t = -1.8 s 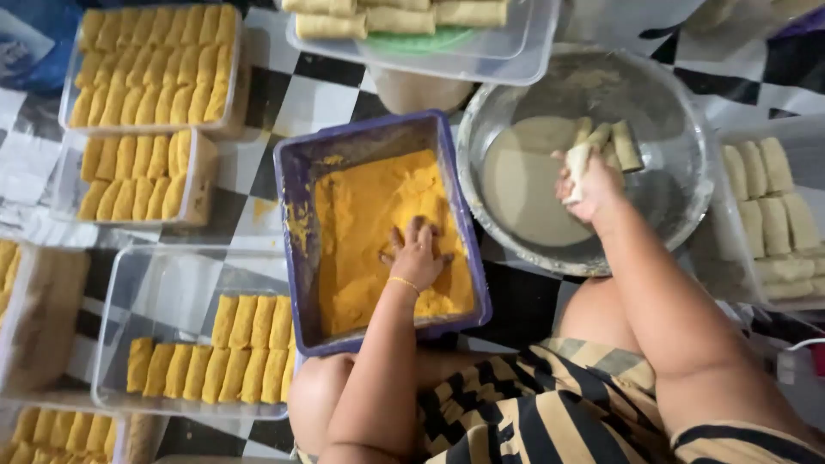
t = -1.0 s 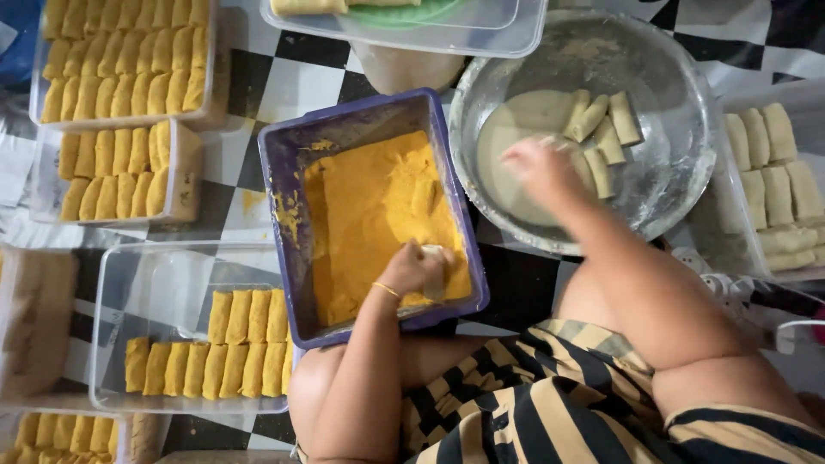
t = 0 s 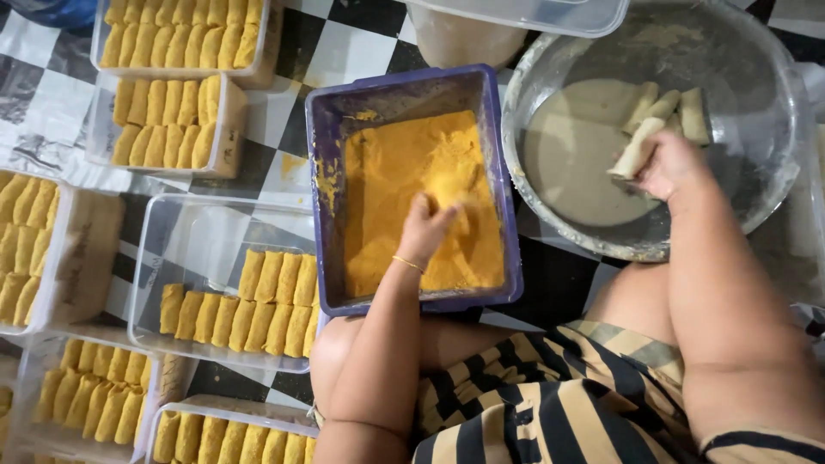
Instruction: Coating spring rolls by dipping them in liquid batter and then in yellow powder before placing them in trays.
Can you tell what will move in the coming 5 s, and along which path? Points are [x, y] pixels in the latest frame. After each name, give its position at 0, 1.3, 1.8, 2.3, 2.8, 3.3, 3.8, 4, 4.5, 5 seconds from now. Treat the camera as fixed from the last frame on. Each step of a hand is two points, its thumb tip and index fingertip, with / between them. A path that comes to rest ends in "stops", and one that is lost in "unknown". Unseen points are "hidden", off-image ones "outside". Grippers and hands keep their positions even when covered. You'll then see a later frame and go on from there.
spring roll: [447, 184] [432, 150] stops
spring roll: [635, 148] [467, 238] [466, 193] [467, 138] stops
spring roll: hidden [643, 171] [640, 144] [526, 188] [487, 230] [464, 236] [462, 253] [466, 253] [452, 141] [452, 141]
spring roll: [695, 116] [695, 116] [695, 116] [695, 116] [695, 116] [695, 116] [695, 116] [695, 116] [694, 126] [469, 253]
left hand: [456, 206]/[434, 213] [444, 208]/[435, 220] [453, 194]/[460, 196] [442, 261]/[453, 262] [451, 230]/[452, 239] [468, 250]/[457, 230] [460, 217]/[463, 218] [479, 263]/[461, 251] [479, 242]/[442, 218] [480, 223]/[459, 241]
right hand: [645, 136]/[635, 128] [628, 186]/[652, 170] [642, 144]/[632, 127] [525, 207]/[512, 180] [490, 249]/[469, 213] [621, 136]/[629, 123] [658, 159]/[679, 141] [644, 163]/[670, 155] [676, 107]/[687, 106] [516, 185]/[506, 180]

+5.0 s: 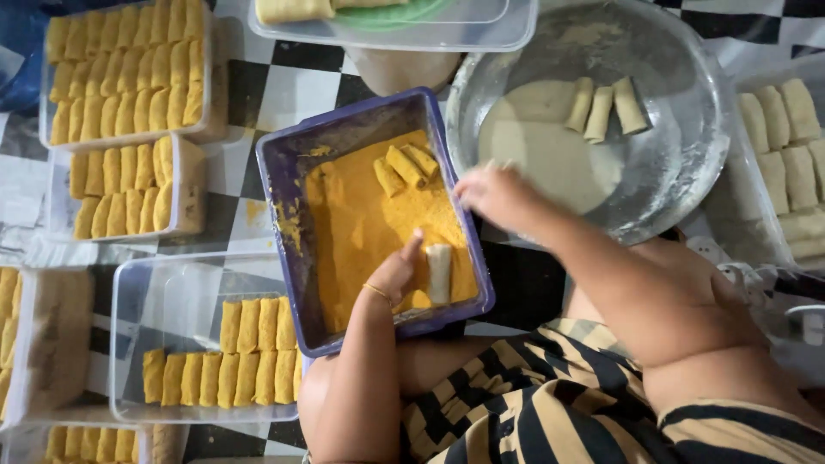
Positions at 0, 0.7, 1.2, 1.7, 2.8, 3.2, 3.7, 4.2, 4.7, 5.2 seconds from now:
spring roll: [440, 273] [442, 282] [385, 209] [350, 209] [350, 209] [350, 209] [350, 209] [350, 209] hidden hidden
spring roll: [599, 113] [590, 161] [569, 141] [443, 268] [420, 240] [361, 191] [361, 191] [361, 191] hidden hidden
spring roll: [580, 103] [580, 103] [580, 103] [580, 103] [567, 120] [535, 116] [438, 275] [429, 283] [386, 200] hidden
spring roll: [629, 104] [629, 104] [629, 104] [629, 104] [629, 104] [629, 104] [629, 104] [554, 143] [549, 144] [495, 278]
left hand: [443, 243]/[430, 263] [431, 249]/[435, 249] [397, 261]/[373, 245] [428, 256]/[429, 260] [428, 264]/[424, 243] [443, 294]/[413, 266] [450, 290]/[426, 266] [423, 249]/[420, 259] [409, 231]/[389, 224] [418, 272]/[424, 256]
right hand: [470, 202]/[460, 199] [588, 165]/[591, 148] [551, 139]/[558, 115] [463, 209]/[459, 205] [571, 123]/[571, 119] [534, 145]/[545, 95] [535, 132]/[536, 120] [562, 152]/[569, 122] [556, 126]/[553, 122] [451, 254]/[433, 248]

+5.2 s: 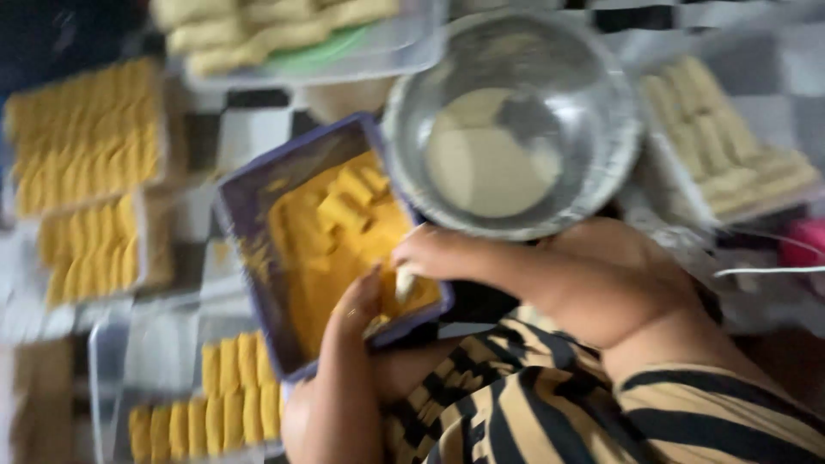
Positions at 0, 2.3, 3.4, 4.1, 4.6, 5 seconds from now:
spring roll: hidden hidden hidden [499, 188] [490, 152] [402, 291]
left hand: [392, 286]/[396, 269] [373, 225]/[367, 235] [345, 254]/[331, 247] [357, 246]/[348, 239] [421, 302]/[389, 281] [368, 290]/[389, 273]
right hand: [411, 263]/[393, 260] [667, 171]/[677, 125] [491, 176]/[494, 150] [489, 187]/[494, 171] [471, 164]/[488, 120] [417, 259]/[408, 261]

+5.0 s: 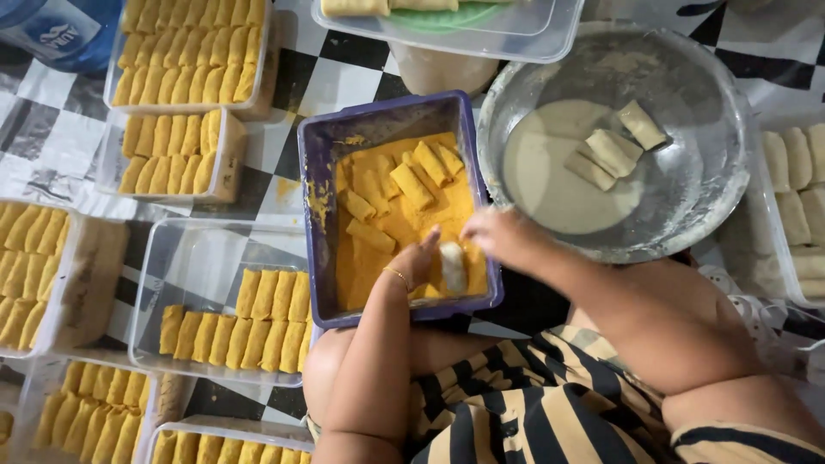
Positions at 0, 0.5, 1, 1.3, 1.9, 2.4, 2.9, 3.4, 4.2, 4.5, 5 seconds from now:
spring roll: [452, 268] [452, 268] [458, 256] [439, 200] [431, 192] stops
spring roll: [611, 152] [611, 152] [577, 160] [599, 154] [566, 145] [461, 256] [449, 274] [451, 257] [368, 206] stops
spring roll: [590, 171] [568, 168] hidden hidden hidden hidden hidden [572, 187] [577, 152] [448, 283] [447, 257]
left hand: [414, 260]/[437, 250] [445, 243]/[430, 243] [470, 273]/[447, 260] [445, 224]/[425, 204] [449, 274]/[438, 258] [462, 266]/[450, 257] [431, 241]/[410, 243] [458, 264]/[449, 262] [458, 275]/[435, 259] [431, 279]/[434, 260] [439, 241]/[433, 246]
right hand: [479, 241]/[470, 240] [576, 179]/[582, 159] [576, 161]/[582, 157] [584, 137]/[590, 144] [561, 153]/[568, 133] [541, 157]/[543, 142] [580, 167]/[594, 149] [563, 191]/[571, 174] [555, 155]/[566, 129] [466, 258]/[452, 248] [570, 159]/[586, 143]

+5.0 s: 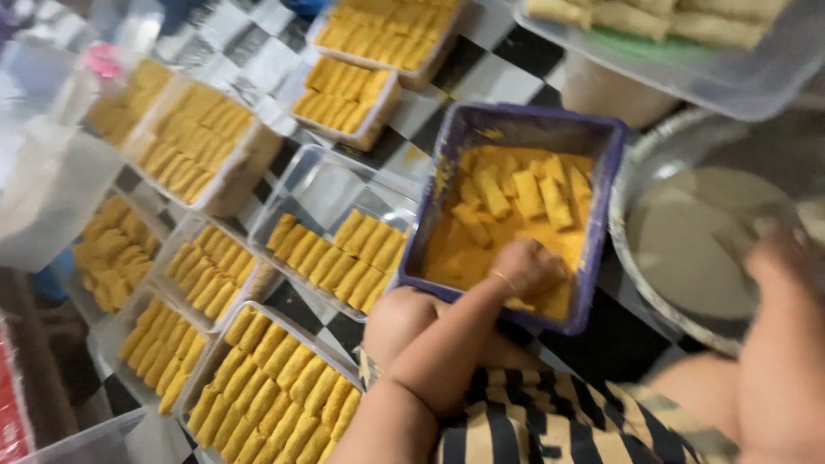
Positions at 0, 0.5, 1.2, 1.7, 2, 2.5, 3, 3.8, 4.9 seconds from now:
spring roll: [548, 273] [539, 285] [530, 195] [530, 195] [530, 195] [530, 195] hidden hidden hidden
spring roll: [751, 249] [752, 241] [775, 214] [538, 285] [550, 278] [550, 274] [546, 195] stops
spring roll: [788, 242] [788, 242] [788, 242] [788, 242] [759, 229] [737, 225] [595, 260] [548, 283] hidden
spring roll: outside outside outside outside outside outside outside [762, 233] [538, 276]
left hand: [549, 254]/[538, 257] [561, 275]/[539, 273] [558, 264]/[537, 237] [525, 279]/[531, 267] [548, 265]/[529, 253] [546, 292]/[537, 274] [534, 302]/[524, 292] [543, 252]/[530, 262] [504, 301]/[504, 282]
right hand: [724, 231]/[749, 221] [716, 253]/[743, 253] [741, 215]/[787, 187] [663, 214]/[658, 206] [751, 239]/[766, 227] [741, 223]/[736, 226] [585, 262]/[581, 243] [746, 246]/[768, 235] [608, 236]/[601, 233]

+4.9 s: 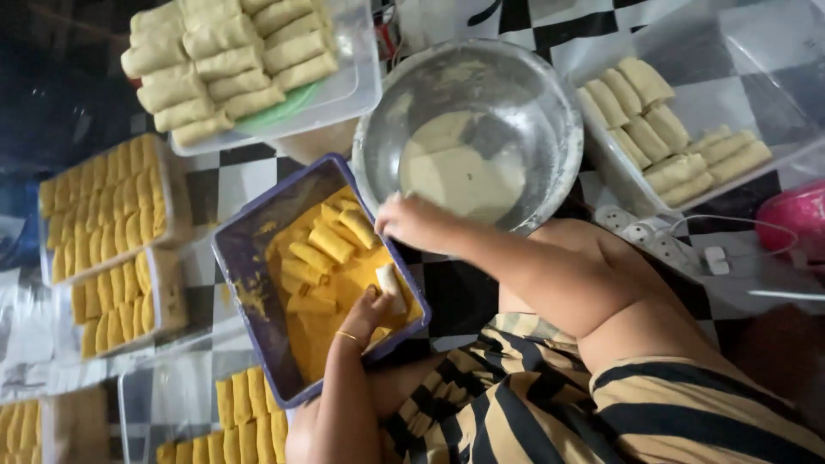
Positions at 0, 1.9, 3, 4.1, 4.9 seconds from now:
spring roll: hidden hidden [461, 177] [386, 279] [388, 268]
spring roll: hidden hidden hidden [447, 169] [448, 153]
left hand: [393, 322]/[382, 308] [324, 309]/[297, 304] [354, 298]/[334, 297] [365, 261]/[376, 265] [403, 287]/[385, 280]
right hand: [386, 228]/[381, 230] [600, 82]/[608, 78] [456, 171]/[459, 170] [393, 213]/[390, 207] [453, 148]/[460, 140]

